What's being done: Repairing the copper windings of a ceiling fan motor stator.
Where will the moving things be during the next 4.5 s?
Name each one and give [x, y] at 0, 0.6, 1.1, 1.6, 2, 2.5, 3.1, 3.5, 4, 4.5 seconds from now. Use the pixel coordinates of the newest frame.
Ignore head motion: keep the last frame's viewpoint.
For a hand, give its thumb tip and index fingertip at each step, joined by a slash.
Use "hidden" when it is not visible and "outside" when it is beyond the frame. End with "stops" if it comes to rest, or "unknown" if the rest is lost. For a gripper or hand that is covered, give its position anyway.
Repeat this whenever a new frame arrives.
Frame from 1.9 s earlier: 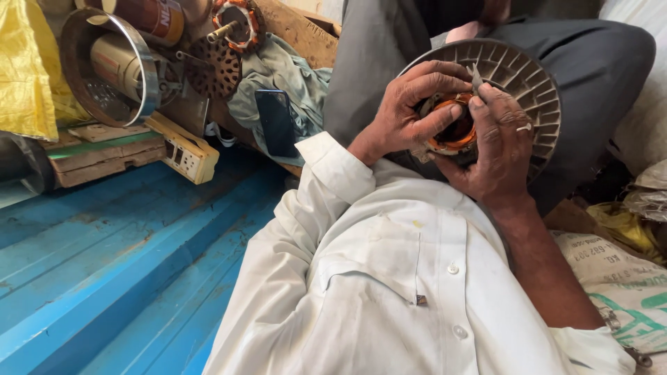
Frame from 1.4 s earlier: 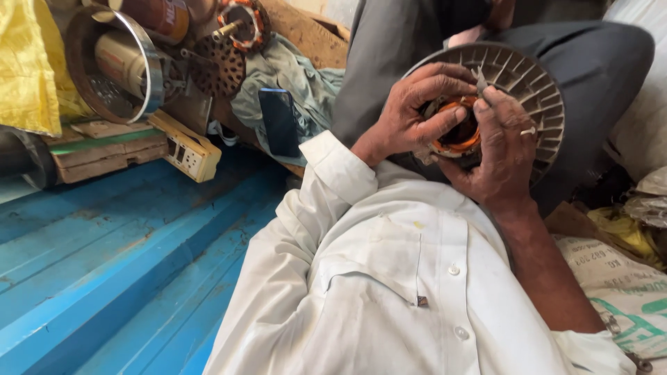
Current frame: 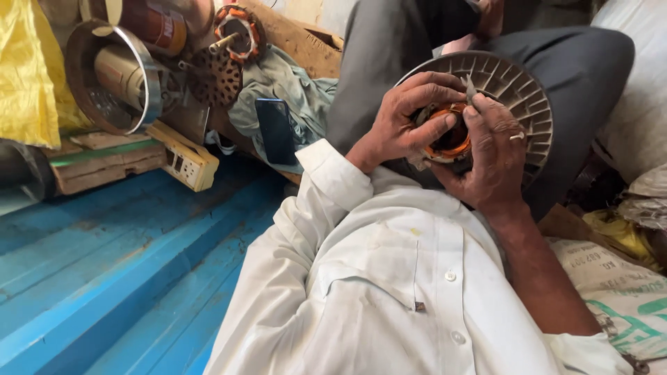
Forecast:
left hand: [454, 117]/[463, 94] [451, 117]/[461, 96] [450, 119]/[458, 98] [450, 120]/[460, 98] [450, 119]/[458, 97] [453, 119]/[462, 96] [450, 120]/[458, 97] [395, 105]/[438, 73] [524, 185]/[542, 73] unknown
right hand: [426, 155]/[467, 109] [424, 155]/[468, 107] [425, 158]/[466, 111] [424, 158]/[465, 109] [424, 157]/[466, 108] [426, 157]/[470, 109] [423, 160]/[471, 106] [427, 160]/[486, 104] [427, 143]/[468, 102] [423, 156]/[482, 103]

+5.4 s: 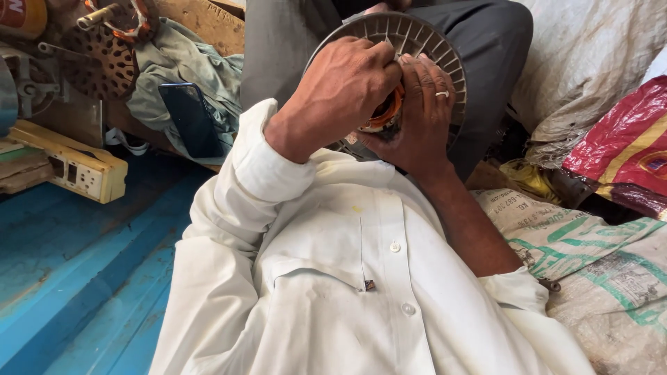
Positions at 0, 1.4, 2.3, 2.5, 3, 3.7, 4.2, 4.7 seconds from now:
left hand: [381, 83]/[389, 70] [368, 88]/[374, 71] [401, 115]/[384, 106] [396, 112]/[383, 104] [398, 112]/[389, 99] [393, 115]/[385, 104] [390, 114]/[384, 102] [384, 112]/[391, 98]
right hand: [349, 126]/[404, 64] [354, 131]/[397, 84] [422, 86]/[423, 74] [418, 86]/[420, 74] [397, 107]/[406, 86] [398, 99]/[412, 78] [404, 101]/[409, 83] [399, 109]/[404, 86]

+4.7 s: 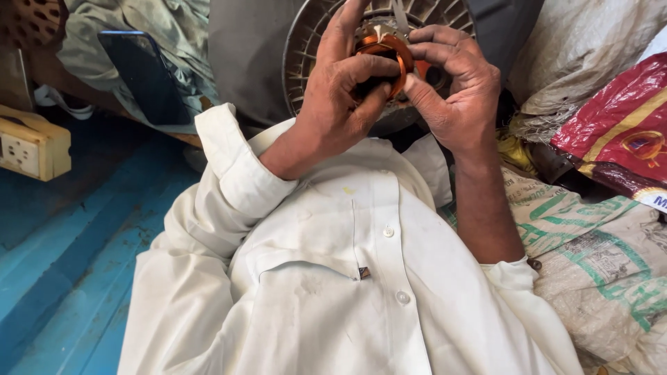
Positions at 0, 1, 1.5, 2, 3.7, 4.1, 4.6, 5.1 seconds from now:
orange-handled scissors: [409, 42] [409, 42] [409, 42] [409, 42] [465, 64] [441, 70] [435, 67] [434, 60]
left hand: [384, 83]/[395, 67] [384, 81]/[387, 59] [385, 82]/[387, 60] [388, 78]/[395, 54] [144, 57]/[139, 69] [203, 81]/[207, 84] [211, 50]/[212, 45] [407, 125]/[414, 112]
right hand: [403, 81]/[410, 54] [403, 82]/[414, 74] [410, 81]/[415, 69] [406, 79]/[410, 78] [460, 98]/[479, 55] [436, 102]/[446, 72] [423, 106]/[434, 80] [413, 128]/[423, 119]

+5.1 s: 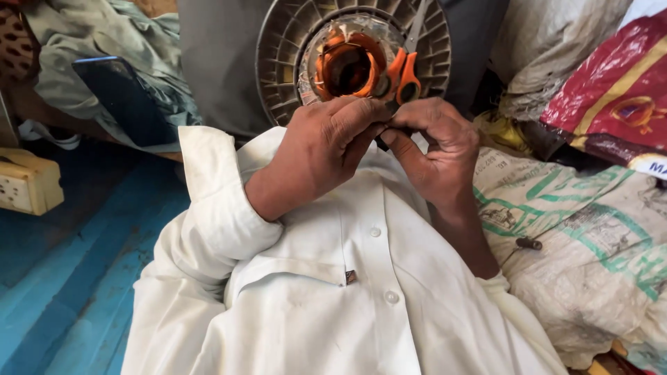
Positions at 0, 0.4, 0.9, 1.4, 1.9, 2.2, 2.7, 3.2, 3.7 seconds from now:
small olive insulation paper piece: [384, 125] [416, 82] [389, 80] [374, 78] [370, 78] [365, 74] [369, 67] hidden hidden
left hand: [378, 129]/[382, 116] [379, 91]/[360, 77] [373, 89]/[354, 74] [367, 89]/[353, 79] [367, 90]/[350, 77] [367, 91]/[352, 79] [370, 96]/[356, 78] stops
right hand: [387, 130]/[395, 120] [425, 89]/[434, 84] [395, 86]/[405, 83] [379, 84]/[387, 75] [376, 84]/[383, 78] [373, 83]/[376, 74] [373, 71]/[381, 63] [381, 51]/[391, 46] [375, 57]/[379, 53]

